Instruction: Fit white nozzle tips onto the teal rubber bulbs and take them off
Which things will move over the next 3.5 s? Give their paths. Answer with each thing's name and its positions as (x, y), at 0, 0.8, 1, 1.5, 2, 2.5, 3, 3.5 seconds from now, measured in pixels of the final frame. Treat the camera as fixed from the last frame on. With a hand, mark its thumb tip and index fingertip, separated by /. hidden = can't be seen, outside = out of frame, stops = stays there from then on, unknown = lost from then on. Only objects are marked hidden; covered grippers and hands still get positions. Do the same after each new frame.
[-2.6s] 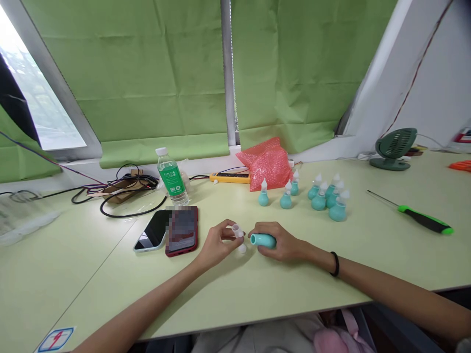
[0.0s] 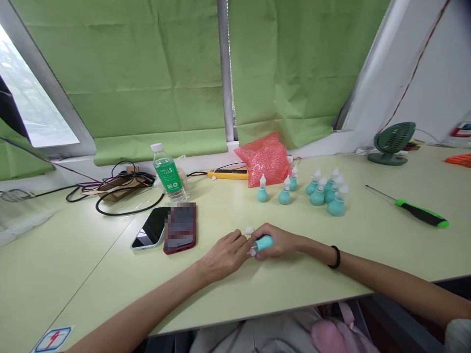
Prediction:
teal rubber bulb: (264, 242) (267, 222) (266, 225) (266, 231) (267, 228) (267, 229) (266, 231) (266, 235)
clear plastic nozzle base: (253, 250) (255, 222) (252, 227) (252, 233) (254, 231) (253, 231) (253, 232) (253, 237)
white nozzle tip: (249, 231) (239, 225) (243, 230) (244, 233) (243, 229) (246, 231) (244, 231) (246, 236)
left hand: (250, 253)/(256, 241) (239, 230)/(238, 226) (241, 235)/(241, 229) (241, 235)/(245, 234) (243, 234)/(247, 229) (242, 230)/(244, 240) (243, 232)/(246, 240) (245, 240)/(245, 249)
right hand: (258, 260)/(253, 253) (257, 230)/(256, 227) (259, 232)/(255, 227) (258, 238)/(254, 233) (258, 238)/(256, 235) (258, 238)/(256, 234) (256, 240)/(254, 236) (256, 246)/(254, 244)

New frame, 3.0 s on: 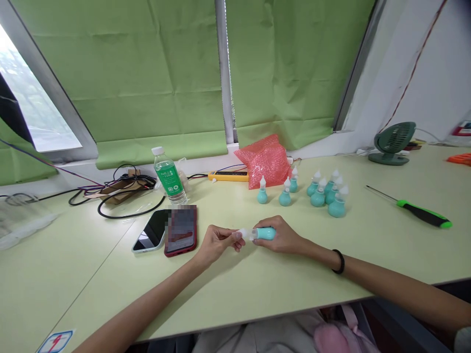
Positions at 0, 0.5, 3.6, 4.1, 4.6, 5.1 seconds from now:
teal rubber bulb: (266, 233) (267, 237) (224, 202) stops
teal rubber bulb: (262, 197) (262, 197) (262, 197) (262, 197) (262, 197) (255, 210)
clear plastic nozzle base: (253, 234) (253, 239) (223, 193) stops
white nozzle tip: (244, 233) (245, 239) (222, 187) stops
clear plastic nozzle base: (263, 188) (263, 188) (263, 188) (263, 188) (257, 195) (252, 202)
white nozzle tip: (263, 181) (263, 181) (263, 181) (263, 181) (263, 181) (250, 197)
left hand: (243, 235)/(247, 243) (246, 242)/(246, 252) (245, 248)/(250, 244) (247, 251)/(250, 247) (245, 246)/(246, 248) (237, 229)/(238, 226)

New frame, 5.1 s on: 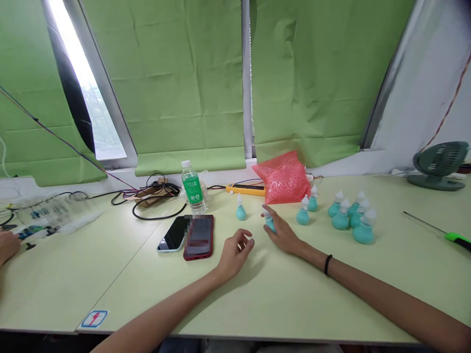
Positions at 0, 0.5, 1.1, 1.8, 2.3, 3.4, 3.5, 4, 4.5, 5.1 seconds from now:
teal rubber bulb: (270, 224) (263, 241) (264, 239) (263, 245) stops
clear plastic nozzle base: (268, 216) (254, 238) (253, 237) hidden hidden hidden hidden hidden hidden (253, 245)
white nozzle tip: (266, 211) (245, 235) (247, 235) hidden hidden hidden hidden hidden hidden hidden
left hand: (252, 240)/(252, 237) (248, 236)/(252, 235) (248, 237)/(250, 235) (252, 244)/(260, 238) (252, 241)/(253, 241) (248, 247)/(249, 251) (249, 247)/(249, 252) (252, 249)/(250, 251) (251, 247)/(247, 251) (249, 240)/(247, 243)
right hand: (267, 226)/(264, 206) (261, 244)/(253, 236) (257, 242)/(256, 237) (256, 247)/(256, 244) (255, 249)/(253, 244) (260, 248)/(256, 248) (260, 247)/(258, 249) (261, 248)/(254, 245) stops

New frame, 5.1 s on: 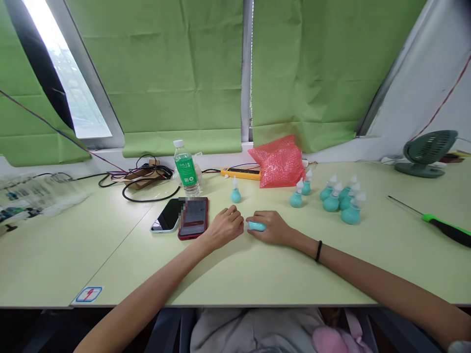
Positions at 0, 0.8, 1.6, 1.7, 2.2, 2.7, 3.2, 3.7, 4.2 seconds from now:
teal rubber bulb: (257, 227) (262, 215) (256, 232) (256, 232) (257, 230) (262, 207) (256, 209) stops
teal rubber bulb: (296, 200) (296, 200) (296, 200) (296, 200) (296, 200) (296, 200) (296, 200) (293, 196) (291, 192)
clear plastic nozzle base: (247, 226) (252, 213) (245, 231) (244, 230) (239, 225) (242, 224) (244, 221) hidden hidden
white nozzle tip: hidden (240, 219) (230, 211) stops
clear plastic nozzle base: (299, 190) (299, 190) (299, 190) (299, 190) (299, 190) (299, 190) (299, 190) (294, 187) (289, 185)
white nozzle tip: (300, 184) (300, 184) (300, 184) (300, 184) (300, 184) (300, 184) (300, 184) (294, 181) (289, 178)
left hand: (243, 221)/(241, 224) (237, 222)/(236, 227) (248, 220)/(239, 236) (249, 220)/(236, 233) (243, 216)/(230, 229) (243, 226)/(243, 220) (241, 228)/(244, 217) (244, 229)/(250, 222) (242, 226)/(248, 220)
right hand: (251, 229)/(247, 223) (252, 219)/(253, 217) (245, 238)/(244, 235) (245, 238)/(244, 236) (248, 237)/(247, 233) (261, 205)/(258, 200) (259, 211)/(258, 195) (289, 189)/(289, 177) (285, 192)/(287, 184)

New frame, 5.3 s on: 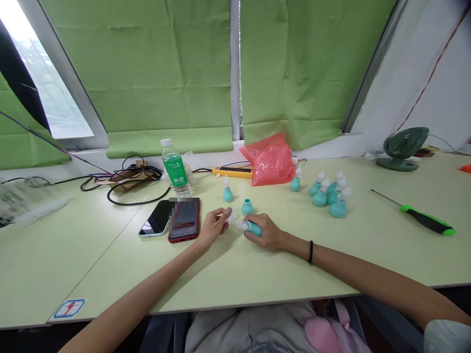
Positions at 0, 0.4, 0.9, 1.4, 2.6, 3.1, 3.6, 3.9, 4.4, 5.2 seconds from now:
clear plastic nozzle base: (242, 225) (243, 214) (241, 217) stops
left hand: (233, 209)/(229, 221) (233, 229)/(238, 223) (240, 223)/(240, 224) (240, 222)/(242, 222) (239, 221)/(240, 224) (241, 224)/(240, 221) (240, 223)/(243, 225) (239, 222)/(241, 220) (240, 224)/(241, 225) (240, 223)/(241, 224)
right hand: (246, 233)/(244, 228) (245, 223)/(246, 217) (244, 226)/(244, 219) (244, 226)/(243, 219) (242, 226)/(243, 220) (242, 229)/(244, 224) (243, 230)/(246, 226) (242, 226)/(246, 224) (243, 230)/(248, 228) (243, 227)/(247, 223)

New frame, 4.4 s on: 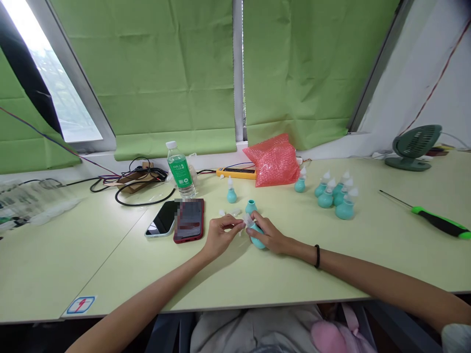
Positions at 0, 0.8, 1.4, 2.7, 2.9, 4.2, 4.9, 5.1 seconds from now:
teal rubber bulb: (258, 236) (257, 231) (259, 231) (250, 237) (250, 236) (247, 237) (256, 236) (269, 197)
clear plastic nozzle base: (249, 221) (249, 220) (249, 213) (238, 235) (238, 234) (243, 225) stops
left hand: (245, 225)/(247, 226) (246, 224)/(246, 225) (242, 218)/(243, 219) (242, 222)/(234, 239) (242, 223)/(235, 239) (241, 231)/(248, 222) (237, 229)/(245, 220) (236, 226)/(241, 221)
right hand: (248, 231)/(253, 229) (248, 228)/(252, 224) (251, 218)/(251, 218) (242, 243)/(243, 239) (242, 244)/(242, 239) (256, 215)/(262, 218) (252, 240)/(243, 232) (269, 198)/(269, 189)

